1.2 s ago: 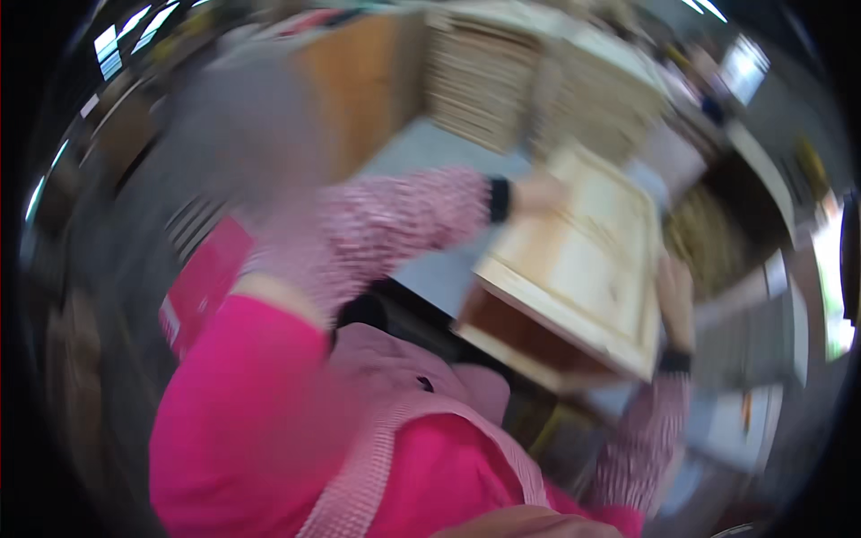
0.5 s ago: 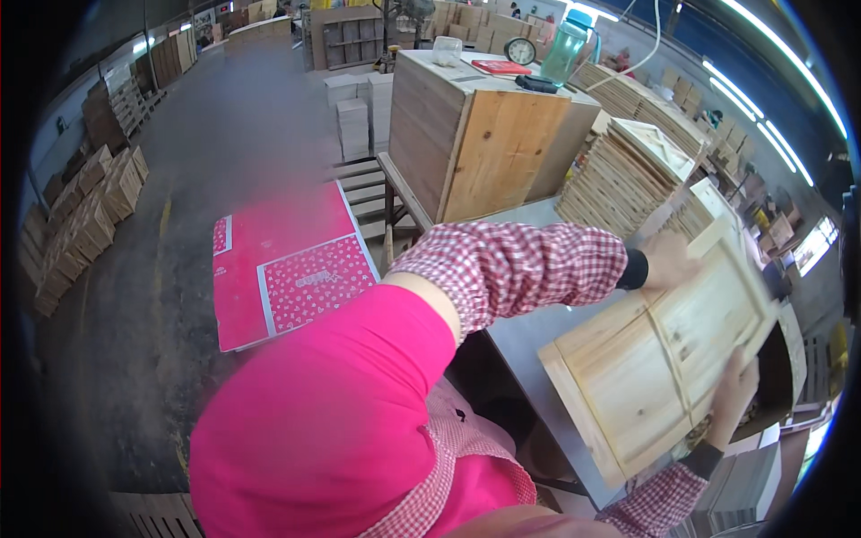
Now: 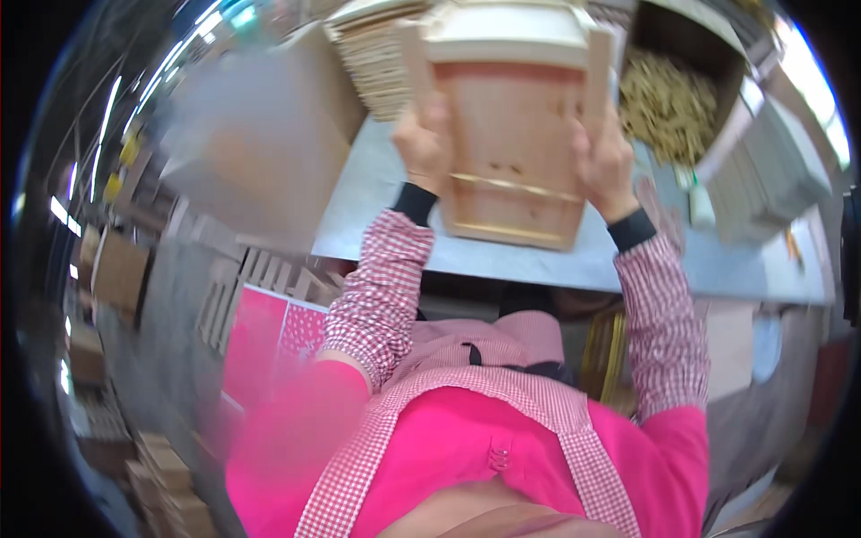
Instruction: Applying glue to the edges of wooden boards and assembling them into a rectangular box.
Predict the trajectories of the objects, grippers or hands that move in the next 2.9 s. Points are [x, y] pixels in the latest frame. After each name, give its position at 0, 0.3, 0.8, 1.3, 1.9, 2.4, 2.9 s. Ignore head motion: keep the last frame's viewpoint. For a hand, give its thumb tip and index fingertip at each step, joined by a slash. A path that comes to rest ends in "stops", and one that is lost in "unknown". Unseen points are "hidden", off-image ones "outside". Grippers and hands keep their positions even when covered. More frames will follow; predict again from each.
wooden box: [511, 128] [503, 143] [546, 140] [564, 153] [510, 159] [497, 163] [497, 182]
tan rubber band: [515, 187] [504, 204] [474, 211] [509, 185] [516, 189] [505, 188] [505, 172]
left hand: [440, 101]/[434, 106] [412, 127]/[414, 130] [536, 42]/[530, 16] [613, 74]/[612, 74] [416, 55]/[428, 34] [397, 136]/[412, 133] [427, 132]/[441, 134]
right hand: [571, 124]/[603, 88] [558, 145]/[590, 107] [553, 163]/[546, 176] [584, 150]/[575, 161] [608, 59]/[611, 53] [584, 46]/[595, 57] [582, 42]/[589, 51]

